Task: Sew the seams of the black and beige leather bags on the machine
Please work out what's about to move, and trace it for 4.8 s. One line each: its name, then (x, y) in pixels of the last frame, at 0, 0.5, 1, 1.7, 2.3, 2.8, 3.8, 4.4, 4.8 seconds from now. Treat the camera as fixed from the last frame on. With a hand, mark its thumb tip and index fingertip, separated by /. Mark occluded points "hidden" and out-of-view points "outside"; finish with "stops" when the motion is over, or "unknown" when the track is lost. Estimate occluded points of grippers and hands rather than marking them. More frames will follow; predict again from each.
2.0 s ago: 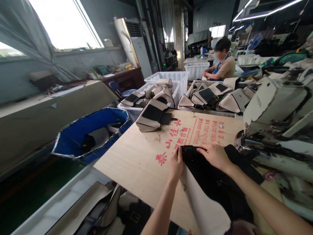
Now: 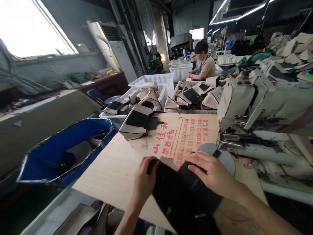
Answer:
black and beige leather bag: (185, 196) (163, 216) (187, 203) (203, 190) (222, 178) (219, 172) (219, 183) (228, 178) (227, 180)
left hand: (156, 163)/(156, 159) (133, 216)/(132, 191) (179, 209)/(189, 198) (196, 166)/(199, 156) (220, 137)/(213, 132) (205, 133)/(202, 135) (219, 159)/(224, 154) (226, 164)/(232, 159) (223, 167)/(234, 166)
right hand: (193, 167)/(185, 161) outside/(184, 227) (222, 175)/(220, 199) (219, 177)/(223, 155) (245, 181)/(232, 153) (241, 182)/(229, 156) (238, 163)/(231, 154) (243, 169)/(235, 160) (247, 172)/(236, 166)

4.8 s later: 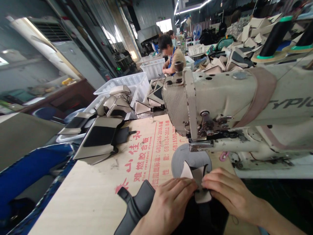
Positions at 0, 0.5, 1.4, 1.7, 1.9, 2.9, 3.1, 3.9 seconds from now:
black and beige leather bag: (191, 214) (192, 216) (190, 210) (189, 208) (190, 207) (185, 213) (186, 214) (180, 216)
left hand: (188, 194)/(199, 189) (194, 195)/(201, 193) (191, 187)/(202, 178) (195, 183)/(200, 176) (195, 183)/(199, 180) (194, 174)/(199, 172) (195, 173)/(199, 173) (181, 167)/(183, 168)
right hand: (213, 194)/(202, 189) (215, 195)/(203, 194) (209, 183)/(207, 185) (208, 179)/(205, 178) (207, 181)/(206, 179) (206, 173)/(203, 173) (207, 172)/(204, 172) (201, 162)/(199, 165)

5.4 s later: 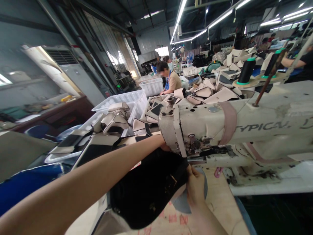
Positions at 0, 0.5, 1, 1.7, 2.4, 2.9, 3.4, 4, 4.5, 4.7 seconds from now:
black and beige leather bag: (147, 186) (142, 162) (144, 164) (145, 162) (144, 161) (144, 160) (140, 163) (91, 209) (98, 205) (98, 205)

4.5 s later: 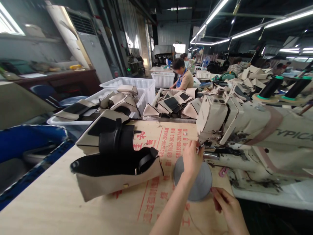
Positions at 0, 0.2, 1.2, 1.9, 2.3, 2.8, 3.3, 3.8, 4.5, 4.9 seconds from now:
pink thread snips: (223, 172) (223, 172) (223, 172) (223, 172) (223, 172) (225, 169) (228, 172) (246, 209) (229, 197) (226, 189)
left hand: (201, 148)/(201, 147) (195, 150)/(196, 152) (207, 160)/(207, 152) (207, 164)/(207, 168) (213, 201)/(228, 200) (221, 202)/(226, 199) (218, 195)/(221, 193) (215, 192)/(217, 188) (214, 193)/(217, 193) (209, 187)/(212, 187)
right hand: (213, 190)/(212, 199) (215, 191)/(213, 198) (206, 175)/(203, 179) (206, 154)/(201, 158) (223, 215)/(222, 226) (227, 166)/(228, 172) (233, 172)/(233, 177) (240, 193)/(238, 201) (226, 196)/(220, 192) (216, 186)/(214, 188)

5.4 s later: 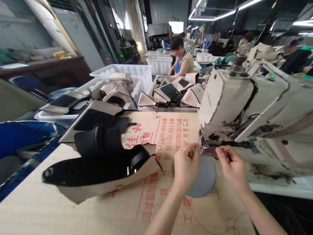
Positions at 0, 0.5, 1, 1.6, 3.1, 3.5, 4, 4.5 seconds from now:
pink thread snips: (227, 157) (223, 148) (223, 151) stops
left hand: (199, 149)/(200, 149) (196, 142)/(199, 142) (197, 142)/(200, 141) stops
right hand: (218, 152)/(217, 155) (217, 145)/(219, 147) (218, 148)/(219, 148) (218, 147)/(219, 149) (216, 146)/(219, 144) stops

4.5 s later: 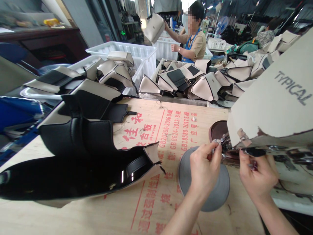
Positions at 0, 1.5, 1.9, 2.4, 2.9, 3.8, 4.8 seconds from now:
pink thread snips: (253, 164) (244, 172) (249, 165) (252, 163) stops
left hand: (220, 148)/(223, 147) (225, 164)/(228, 162) (217, 152)/(220, 148) (218, 152)/(221, 150) (218, 155)/(221, 150) stops
right hand: (242, 154)/(244, 152) (231, 163)/(229, 162) (236, 154)/(240, 160) (240, 153)/(243, 158) (238, 153)/(243, 151) (239, 153)/(242, 153) (238, 153)/(243, 148)

